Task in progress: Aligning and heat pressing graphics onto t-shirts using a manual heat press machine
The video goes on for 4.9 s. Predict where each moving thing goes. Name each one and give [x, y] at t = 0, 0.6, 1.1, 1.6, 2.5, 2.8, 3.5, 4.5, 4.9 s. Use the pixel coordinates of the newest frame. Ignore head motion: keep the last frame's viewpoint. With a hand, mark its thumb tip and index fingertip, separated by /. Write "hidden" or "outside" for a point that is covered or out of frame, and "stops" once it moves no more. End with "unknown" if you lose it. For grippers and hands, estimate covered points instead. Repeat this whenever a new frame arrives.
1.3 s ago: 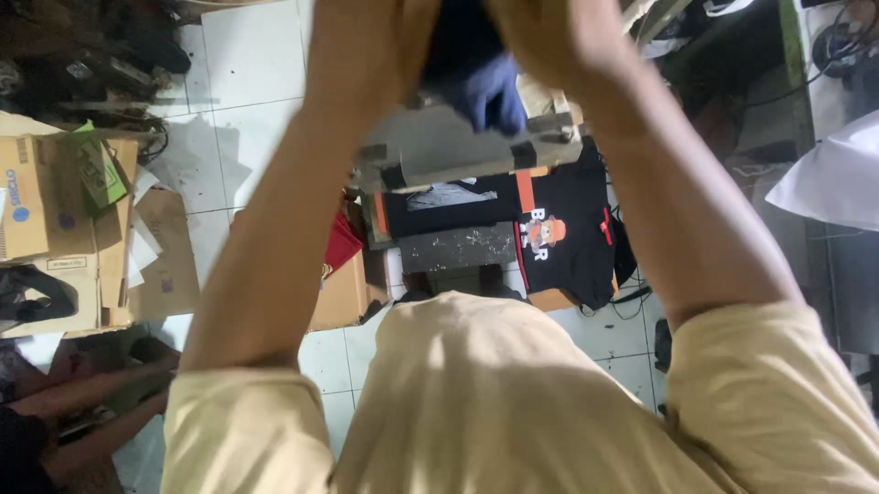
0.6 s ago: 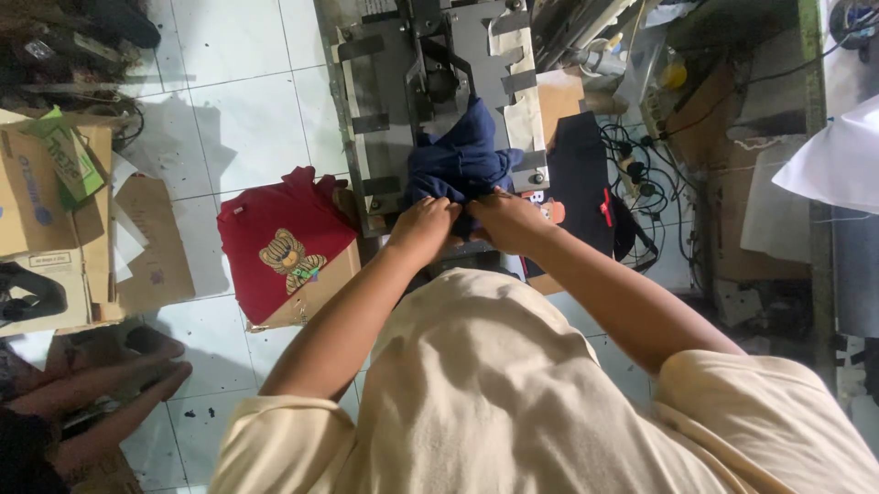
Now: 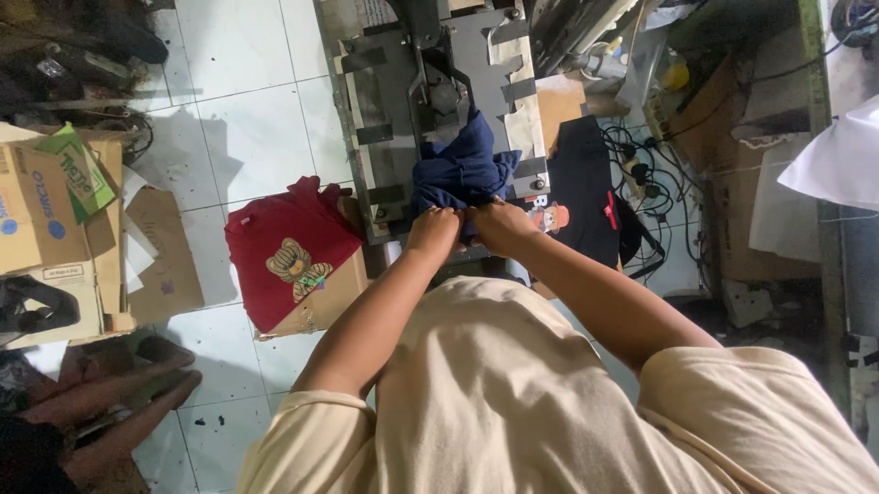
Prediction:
heat press upper plate with navy cloth-wrapped handle: [453, 141] [453, 141] [453, 141] [454, 141] [453, 136] [450, 131] [453, 38] [458, 80] [458, 80]
black t-shirt with white and red photo print: [448, 188] [448, 188] [448, 188] [448, 188] [448, 188] [448, 188] [448, 188] [448, 188] [446, 161]
sliding lower press platen with red pad: [455, 212] [455, 212] [455, 212] [455, 212] [455, 212] [455, 212] [455, 212] [455, 212] [450, 182]
left hand: [459, 216]/[457, 224] [454, 217]/[458, 218] [455, 215]/[458, 217] [455, 216]/[458, 217] [461, 242]/[460, 214] [461, 237]/[454, 197] outside [426, 206]/[427, 199] [392, 204]/[381, 193]
right hand: [475, 245]/[473, 215] [475, 242]/[474, 216] [475, 243]/[473, 215] [475, 242]/[474, 216] [475, 240]/[480, 220] [482, 226]/[484, 194] outside [488, 181]/[493, 168] [511, 175]/[525, 158]

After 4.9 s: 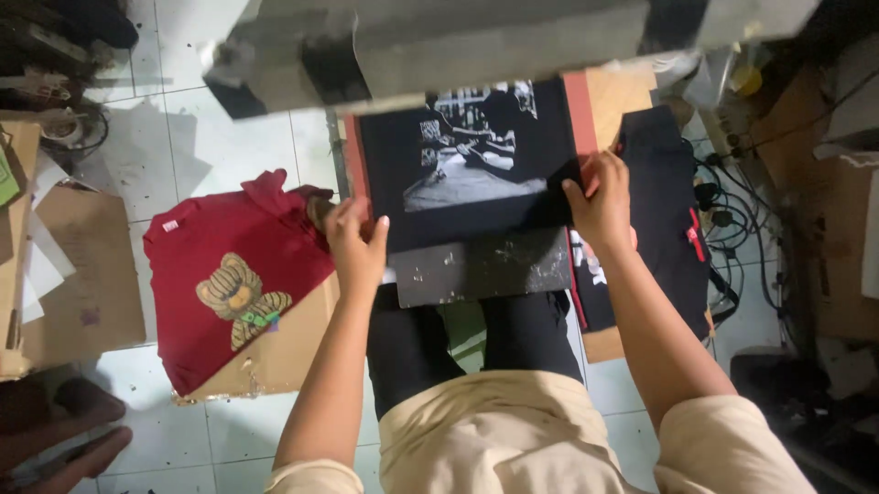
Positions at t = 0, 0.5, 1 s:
black t-shirt with white and red photo print: [467, 158] [464, 151] [469, 198]
sliding lower press platen with red pad: [472, 189] [470, 182] [476, 235]
left hand: [384, 218]/[367, 201] [383, 226]/[365, 228] [396, 296]/[368, 294]
right hand: [566, 182]/[589, 156] [567, 192]/[588, 188] [576, 264]/[605, 248]

